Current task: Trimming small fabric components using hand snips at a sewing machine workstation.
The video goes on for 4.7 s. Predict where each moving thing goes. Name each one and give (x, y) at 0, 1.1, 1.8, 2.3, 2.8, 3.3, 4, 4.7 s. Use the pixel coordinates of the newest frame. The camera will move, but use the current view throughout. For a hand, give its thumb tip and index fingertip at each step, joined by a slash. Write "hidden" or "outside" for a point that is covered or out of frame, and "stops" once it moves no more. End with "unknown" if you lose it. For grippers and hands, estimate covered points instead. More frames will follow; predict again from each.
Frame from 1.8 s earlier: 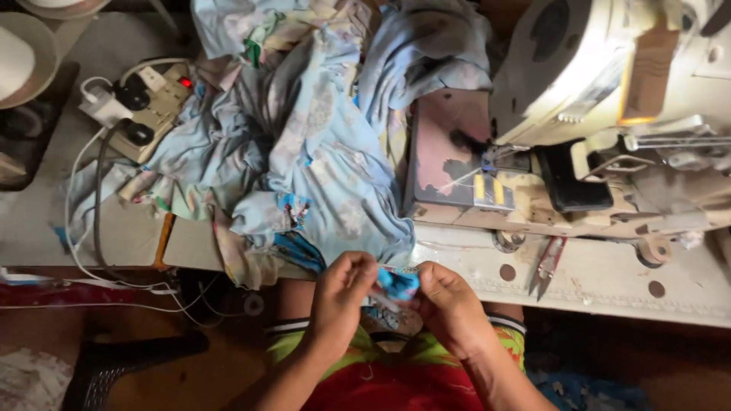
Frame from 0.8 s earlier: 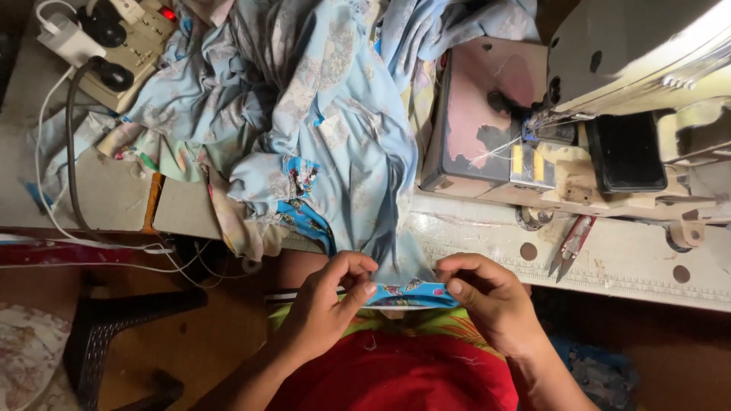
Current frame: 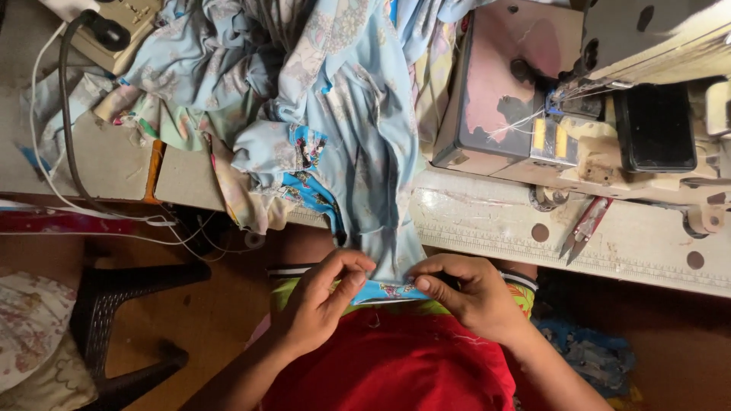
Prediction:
light blue printed garment: (348, 137) (343, 136) (343, 136) (341, 131) (387, 69) (386, 46) (389, 40) (382, 84)
left hand: (363, 276)/(375, 273) (383, 282)/(383, 265) (365, 271)/(383, 259) (377, 277)/(382, 262) (479, 171)/(467, 185) (539, 77)/(515, 86) (555, 79)/(527, 86) (416, 266)/(420, 258)
right hand: (418, 282)/(410, 278) (413, 286)/(410, 265) (412, 284)/(414, 257) (429, 268)/(426, 253) (487, 235)/(473, 244) (546, 160)/(532, 199) (518, 184)/(494, 200) (483, 249)/(481, 225)

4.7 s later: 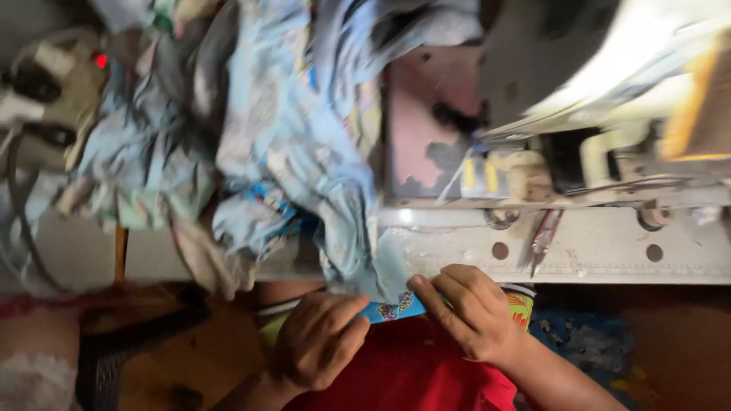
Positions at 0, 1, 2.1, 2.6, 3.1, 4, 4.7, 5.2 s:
light blue printed garment: (303, 160) (289, 189) (305, 121) (296, 119) (300, 121) (301, 102) (290, 106) (324, 93)
left hand: (359, 330)/(363, 321) (325, 345)/(329, 326) (464, 101)/(458, 88) (472, 93)/(464, 76) (461, 105)/(467, 71) (463, 113)/(457, 102) (480, 126)/(464, 114) (524, 201)/(501, 189)
right hand: (424, 300)/(416, 279) (400, 311)/(389, 300) (473, 213)/(463, 248) (465, 216)/(455, 232) (468, 226)/(452, 253) (484, 188)/(497, 172) (497, 185)/(479, 162) (506, 183)/(514, 161)

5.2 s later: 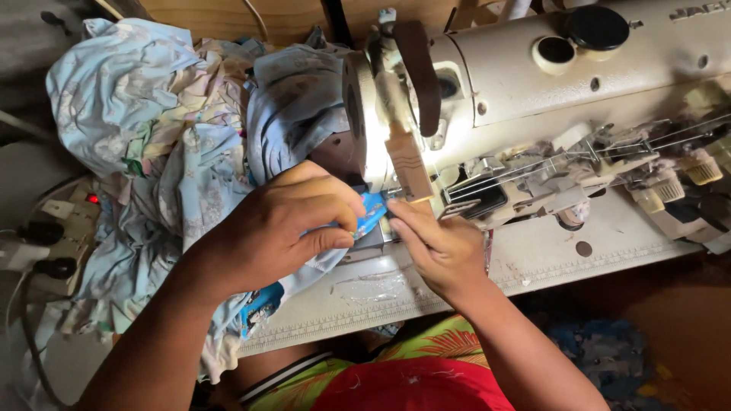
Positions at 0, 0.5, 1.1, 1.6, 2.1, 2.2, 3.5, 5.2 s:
light blue printed garment: (223, 200) (209, 216) (236, 219) (238, 207) (247, 214) (240, 212) (245, 209) (253, 220)
left hand: (356, 239)/(349, 235) (337, 201)/(309, 205) (376, 264)/(360, 253) (357, 240)/(355, 228) (363, 242)/(362, 257) (363, 243)/(357, 255) (354, 232)/(357, 243) (359, 189)/(358, 180)
right hand: (397, 223)/(394, 207) (398, 224)/(389, 207) (380, 278)/(378, 275) (385, 300)/(385, 294) (387, 284)/(389, 272) (386, 285)/(388, 273) (387, 287)/(395, 278) (529, 272)/(525, 256)

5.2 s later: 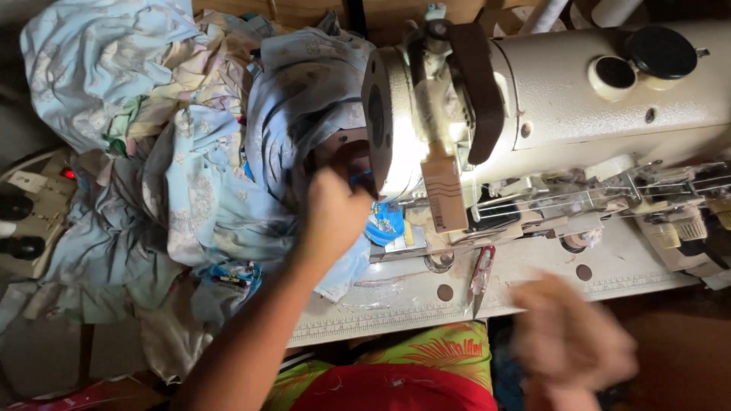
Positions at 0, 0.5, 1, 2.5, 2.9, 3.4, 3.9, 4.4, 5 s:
light blue printed garment: (246, 217) (241, 216) (229, 204) (235, 222) (230, 226) (228, 220) (223, 222) (226, 220) (229, 222)
red-handled thread snips: (481, 280) (481, 280) (481, 280) (411, 280) (398, 301) (371, 295) (360, 292) (394, 314) (394, 314)
left hand: (363, 192)/(362, 182) (379, 193)/(368, 195) (344, 168)/(301, 134) (329, 303)/(325, 316) (356, 294)/(353, 293) (311, 281)/(319, 289) (319, 298)/(325, 300) (331, 298)/(322, 281) (340, 307)/(335, 301)

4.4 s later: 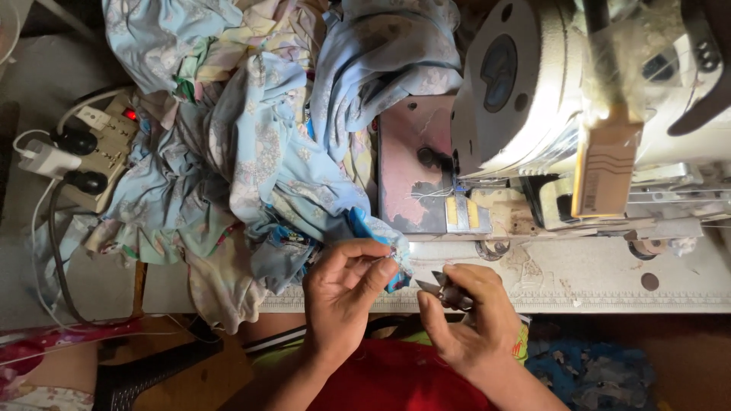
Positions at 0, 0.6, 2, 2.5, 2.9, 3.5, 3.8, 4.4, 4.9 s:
red-handled thread snips: (448, 295) (446, 294) (468, 282) (443, 278) (437, 285) (413, 268) (418, 250) (405, 248) (439, 299)
left hand: (393, 269)/(384, 250) (401, 278)/(397, 272) (395, 259)/(396, 256) (392, 271)/(395, 269) (390, 280)/(393, 278) (355, 288)/(343, 263) (374, 300)/(374, 301) (375, 290)/(373, 303) (375, 286)/(376, 286)
right hand: (424, 296)/(449, 269) (422, 292)/(429, 274) (441, 270)/(443, 283) (424, 278)/(444, 264) (430, 292)/(443, 280) (384, 261)/(392, 270) (382, 241)/(388, 242) (377, 246)/(386, 226) (421, 311)/(424, 282)

